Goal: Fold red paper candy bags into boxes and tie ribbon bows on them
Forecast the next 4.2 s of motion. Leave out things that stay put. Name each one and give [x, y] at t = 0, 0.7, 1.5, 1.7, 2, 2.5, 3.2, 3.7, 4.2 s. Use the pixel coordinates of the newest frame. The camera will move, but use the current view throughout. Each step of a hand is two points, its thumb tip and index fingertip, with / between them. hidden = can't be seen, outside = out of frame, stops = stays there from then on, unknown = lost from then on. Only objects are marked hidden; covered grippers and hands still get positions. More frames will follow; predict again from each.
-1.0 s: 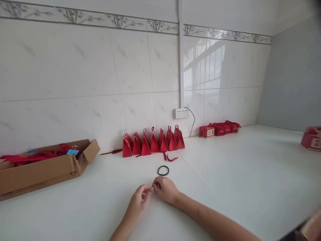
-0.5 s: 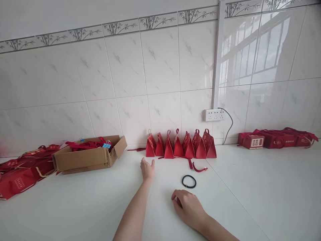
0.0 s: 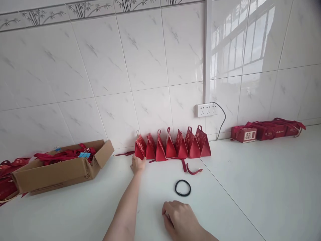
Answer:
red triangular candy bag with gold loop: [140, 148] [161, 195] [171, 205] [171, 200] [171, 199] [139, 160] [138, 151] stops
red triangular candy bag: [203, 143] [203, 143] [203, 143] [203, 143] [203, 143] [203, 143] [204, 142] [201, 153] [179, 198]
right hand: [169, 217]/[164, 218] [175, 194]/[169, 196] [185, 189]/[176, 190] [186, 192]/[178, 195] [194, 186]/[178, 184] [176, 201]/[172, 195] [206, 141]/[208, 142] [214, 157]/[209, 152] [187, 189]/[181, 187]

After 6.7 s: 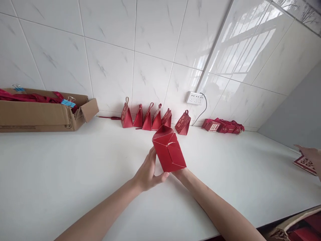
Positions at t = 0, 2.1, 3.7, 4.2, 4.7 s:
red triangular candy bag: [169, 149] hidden [176, 121] stops
red triangular candy bag: [167, 118] [180, 118] [168, 120] stops
red triangular candy bag with white panel: [157, 120] [157, 120] hidden [164, 112] [157, 123]
left hand: [168, 170]/[165, 147] [159, 171]/[163, 162] [159, 169]/[162, 161] [160, 169]/[162, 162] [159, 169]/[162, 164]

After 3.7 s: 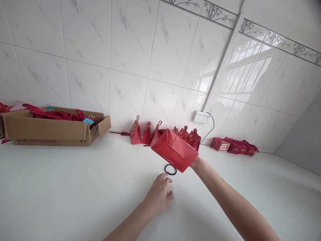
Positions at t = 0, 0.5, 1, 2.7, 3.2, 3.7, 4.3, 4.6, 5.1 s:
red triangular candy bag with white panel: hidden [173, 131] [166, 140] stops
red gift box with ribbon bow: [221, 145] [221, 145] [221, 145] [221, 145] [221, 143] [200, 151] [143, 172] [151, 176] [163, 182]

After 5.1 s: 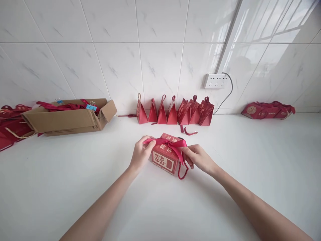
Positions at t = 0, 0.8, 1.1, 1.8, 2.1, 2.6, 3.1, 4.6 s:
red gift box with ribbon bow: [167, 154] [170, 149] [169, 145] [172, 145] [172, 143] [171, 147] [171, 146] [168, 147]
left hand: [156, 140]/[155, 144] [168, 152]/[167, 164] [168, 150]/[168, 162] [158, 139]/[156, 137] [165, 155]/[161, 133] [164, 142]/[159, 135] [158, 140]/[158, 145] [174, 160]/[174, 164]
right hand: [178, 145]/[189, 161] [179, 149]/[188, 159] [178, 151]/[181, 159] [188, 134]/[186, 135] [180, 151]/[181, 130] [185, 147]/[184, 134] [185, 139]/[189, 147] [173, 161]/[179, 134]

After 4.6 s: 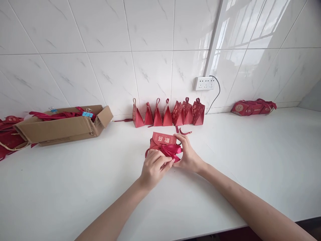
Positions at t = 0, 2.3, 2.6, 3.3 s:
red gift box with ribbon bow: [165, 147] hidden hidden outside

